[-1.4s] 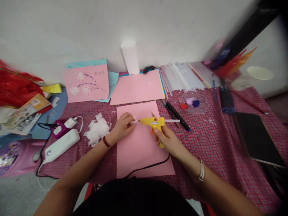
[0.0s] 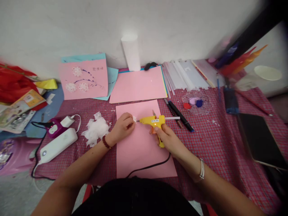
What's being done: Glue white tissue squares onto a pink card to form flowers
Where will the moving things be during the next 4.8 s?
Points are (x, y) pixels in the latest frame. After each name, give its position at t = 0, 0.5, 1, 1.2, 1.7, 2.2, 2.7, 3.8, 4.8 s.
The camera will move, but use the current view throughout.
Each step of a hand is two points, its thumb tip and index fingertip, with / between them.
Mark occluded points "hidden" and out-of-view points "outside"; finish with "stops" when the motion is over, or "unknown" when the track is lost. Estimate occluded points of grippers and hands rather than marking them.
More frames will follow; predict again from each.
yellow hot glue gun: (155, 123) (155, 124) (154, 125) (160, 122) (162, 121) (162, 121) (126, 141) (91, 103) (92, 103)
wooden craft stick: (154, 114) (154, 114) (154, 114) (154, 114) (154, 114) (154, 114) (154, 114) (154, 122) (153, 123)
left hand: (134, 123)/(133, 126) (134, 123)/(133, 126) (134, 122)/(133, 125) (134, 122)/(134, 125) (130, 124)/(133, 123) (127, 120)/(128, 119) (132, 170)/(135, 161) (93, 106)/(92, 106) (133, 114)/(132, 116)
right hand: (155, 127)/(154, 131) (154, 128)/(155, 132) (153, 129)/(154, 132) (159, 124)/(158, 129) (160, 124)/(156, 128) (162, 124)/(156, 127) (123, 160)/(120, 149) (159, 127)/(156, 119) (154, 122)/(153, 117)

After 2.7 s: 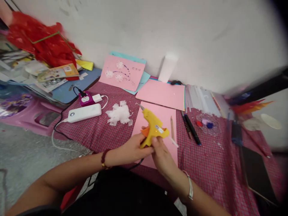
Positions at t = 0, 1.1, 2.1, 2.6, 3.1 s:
yellow hot glue gun: (153, 126) (123, 90) stops
wooden craft stick: (172, 130) (173, 126) (177, 124) (182, 125) (181, 124)
left hand: (155, 148)/(157, 143) (126, 93)/(123, 93) (159, 110)/(158, 111) (159, 117)/(158, 119) (159, 114)/(158, 116)
right hand: (151, 137)/(144, 131) (172, 131)/(171, 124) (176, 121)/(176, 118) (181, 121)/(177, 124) (178, 120)/(175, 123)

